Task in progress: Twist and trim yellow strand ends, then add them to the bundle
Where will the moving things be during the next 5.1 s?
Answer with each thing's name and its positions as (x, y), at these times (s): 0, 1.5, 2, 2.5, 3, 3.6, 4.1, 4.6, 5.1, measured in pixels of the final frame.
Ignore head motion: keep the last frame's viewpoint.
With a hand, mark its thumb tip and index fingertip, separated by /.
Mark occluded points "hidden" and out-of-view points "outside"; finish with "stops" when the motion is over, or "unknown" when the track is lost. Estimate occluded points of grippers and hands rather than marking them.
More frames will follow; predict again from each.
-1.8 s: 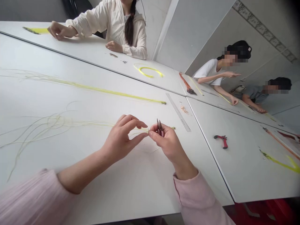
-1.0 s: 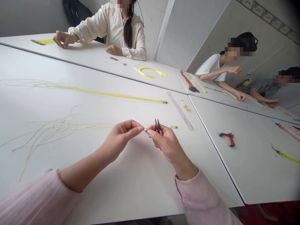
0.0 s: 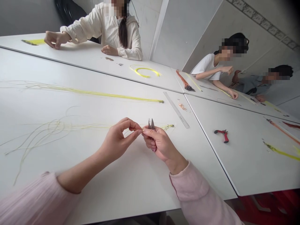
small metal thread snips: (152, 126) (154, 128) (152, 130) (148, 129) (140, 128) (138, 129) (139, 130) (138, 131) (141, 128)
thin yellow strand: (142, 130) (143, 130) (140, 128) (140, 129) (137, 127) (135, 130) (135, 131) (135, 132) (137, 129)
right hand: (143, 129)/(146, 133) (145, 130)/(145, 134) (143, 131)/(142, 131) (140, 132)/(141, 135) (141, 130)/(135, 131) (139, 133)/(135, 135) (139, 133)/(135, 135) (139, 134)/(136, 137) (142, 131)/(140, 135)

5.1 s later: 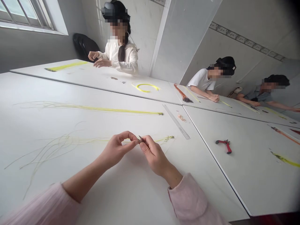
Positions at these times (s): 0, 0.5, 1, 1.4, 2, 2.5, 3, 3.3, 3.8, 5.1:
small metal thread snips: (142, 140) (139, 142) (140, 141) (140, 142) (149, 139) (145, 143) (150, 140) (143, 138) (140, 142) (140, 142)

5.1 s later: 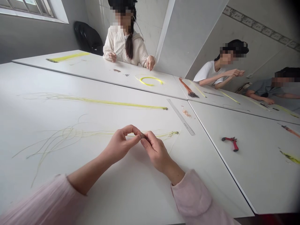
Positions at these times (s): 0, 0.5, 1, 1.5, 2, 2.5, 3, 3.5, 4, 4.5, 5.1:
small metal thread snips: (144, 136) (144, 136) (143, 137) (153, 134) (150, 137) (153, 134) (148, 132) (144, 135) (142, 138) stops
right hand: (144, 139)/(144, 145) (143, 139)/(143, 144) (143, 139)/(143, 145) (145, 136)/(146, 140) (141, 139)/(145, 144) (145, 136)/(148, 141) (148, 137)/(144, 138) (145, 139)/(141, 139) (144, 142)/(140, 143) stops

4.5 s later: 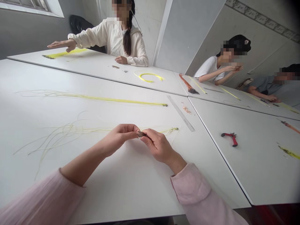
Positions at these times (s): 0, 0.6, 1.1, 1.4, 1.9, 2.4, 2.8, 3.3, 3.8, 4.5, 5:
small metal thread snips: (142, 134) (142, 134) (143, 133) (143, 132) (144, 131) (144, 130) (151, 129) (149, 131) (153, 130) (143, 131) (143, 131)
thin yellow strand: (138, 134) (139, 134) (139, 133) (140, 133) (140, 131) (142, 131) (144, 130) (143, 131) (144, 130) (141, 132) (140, 132)
right hand: (143, 138)/(140, 139) (143, 138)/(141, 139) (143, 137)/(141, 138) (144, 136)/(142, 139) (144, 135)/(142, 138) (145, 133)/(145, 140) (144, 131)/(145, 135) (142, 136)/(146, 140) (144, 132)/(146, 137) (144, 135)/(138, 136) (144, 135)/(141, 139)

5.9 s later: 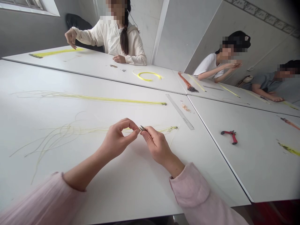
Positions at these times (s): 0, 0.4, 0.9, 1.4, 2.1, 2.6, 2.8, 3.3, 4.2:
small metal thread snips: (143, 129) (142, 131) (149, 130) (150, 131) (151, 129) (153, 129) (152, 129) (156, 129) (151, 135)
thin yellow strand: (140, 131) (138, 131) (140, 128) (142, 130) (143, 129) (143, 130) (144, 130) (145, 132) (143, 137)
left hand: (139, 130)/(138, 134) (138, 131)/(138, 134) (140, 127)/(139, 131) (142, 130)/(142, 134) (142, 128)/(143, 132) (139, 130)/(142, 130) (139, 131)/(143, 132) (143, 129)/(147, 129) (144, 137)/(143, 141)
right hand: (144, 133)/(141, 138) (142, 134)/(142, 140) (143, 131)/(143, 136) (142, 133)/(147, 139) (144, 130)/(146, 136) (148, 129)/(147, 135) (148, 130)/(147, 135) (148, 132)/(151, 136) (146, 139)/(148, 143)

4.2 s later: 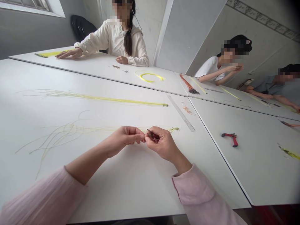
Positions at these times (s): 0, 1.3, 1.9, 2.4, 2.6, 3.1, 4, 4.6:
small metal thread snips: (153, 135) (148, 128) (144, 131) (144, 131) (144, 132) (144, 130) (147, 130) (144, 131)
thin yellow strand: (145, 137) (143, 130) stops
left hand: (145, 136)/(145, 140) (142, 128)/(140, 132) (143, 130)/(143, 134) stops
right hand: (147, 139)/(150, 142) (148, 131)/(145, 131) (144, 135)/(141, 137) (143, 135)/(144, 140) stops

